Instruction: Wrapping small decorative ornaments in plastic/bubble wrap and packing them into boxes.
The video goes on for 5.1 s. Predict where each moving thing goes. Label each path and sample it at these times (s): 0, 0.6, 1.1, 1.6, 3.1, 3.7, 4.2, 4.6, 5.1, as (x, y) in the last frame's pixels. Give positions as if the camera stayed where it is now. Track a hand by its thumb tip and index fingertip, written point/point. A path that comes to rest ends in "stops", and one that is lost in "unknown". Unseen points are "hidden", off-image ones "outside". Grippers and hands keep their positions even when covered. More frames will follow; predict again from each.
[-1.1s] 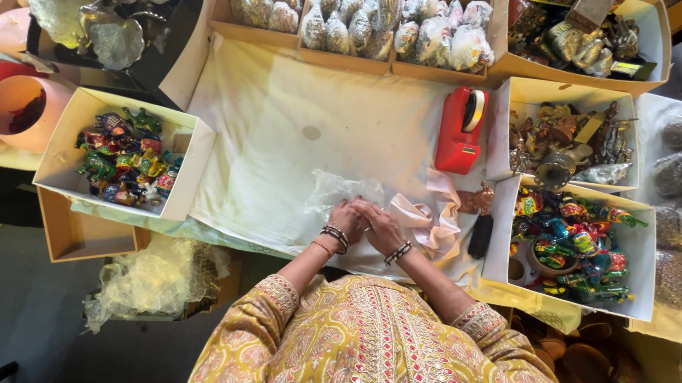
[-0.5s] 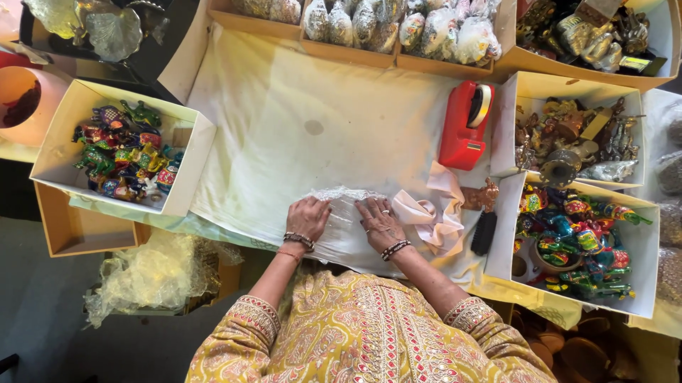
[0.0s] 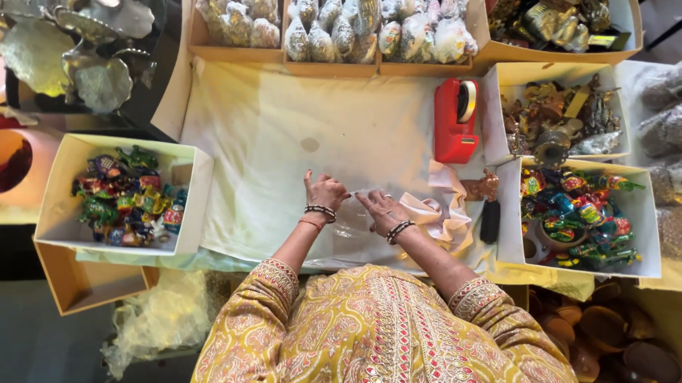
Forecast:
clear plastic wrap sheet: (352, 213) (354, 207) (363, 205) (363, 202) (354, 187) (354, 198) (342, 200) (346, 200) (351, 200)
left hand: (348, 196)/(344, 196) (356, 205)/(357, 176) (355, 228)/(355, 184) (355, 226)/(354, 185) (361, 184)/(366, 164) (352, 218)/(348, 177) (328, 185)/(320, 158) (356, 228)/(363, 200) (358, 227)/(365, 198)
right hand: (371, 231)/(358, 195) (370, 230)/(364, 191) (383, 223)/(386, 197) (390, 209)/(405, 197) (392, 193)/(395, 196) (363, 215)/(372, 191) (366, 216)/(376, 190) (366, 217)/(377, 192) (418, 223)/(434, 205)

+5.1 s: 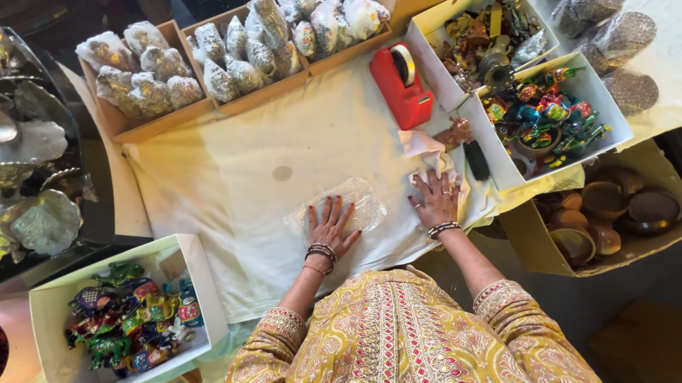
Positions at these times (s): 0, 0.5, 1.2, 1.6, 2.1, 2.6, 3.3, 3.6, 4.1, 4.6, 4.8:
clear plastic wrap sheet: (339, 211) (335, 207) (347, 209) (337, 224) (344, 212) (351, 214) (308, 206) (331, 203) (329, 228) (132, 280) (145, 277)
left hand: (359, 232)/(351, 203) (360, 225)/(347, 198) (368, 228)/(350, 197) (321, 229)/(302, 209) (361, 234)/(343, 212) (357, 236)/(339, 214) (332, 208)/(314, 198) (344, 209)/(345, 197) (337, 240)/(304, 224) (139, 271)/(117, 278) (153, 267)/(153, 287)
right hand: (409, 200)/(415, 177) (410, 199)/(417, 176) (362, 226)/(350, 199) (365, 228)/(352, 203) (367, 227)/(353, 201) (392, 203)/(384, 194) (527, 211)/(487, 205) (402, 232)/(384, 201) (356, 223)/(344, 224) (370, 216)/(364, 206) (391, 218)/(386, 210)

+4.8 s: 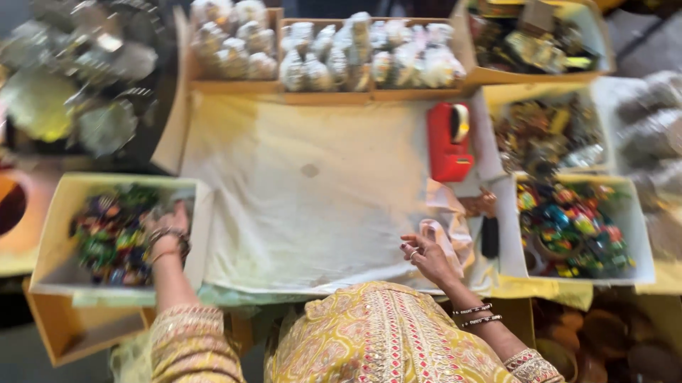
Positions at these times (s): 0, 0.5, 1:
left hand: (181, 202)/(172, 219) (180, 182)/(174, 178) (300, 305)/(305, 309)
right hand: (404, 247)/(402, 239) (433, 277)/(430, 278) outside

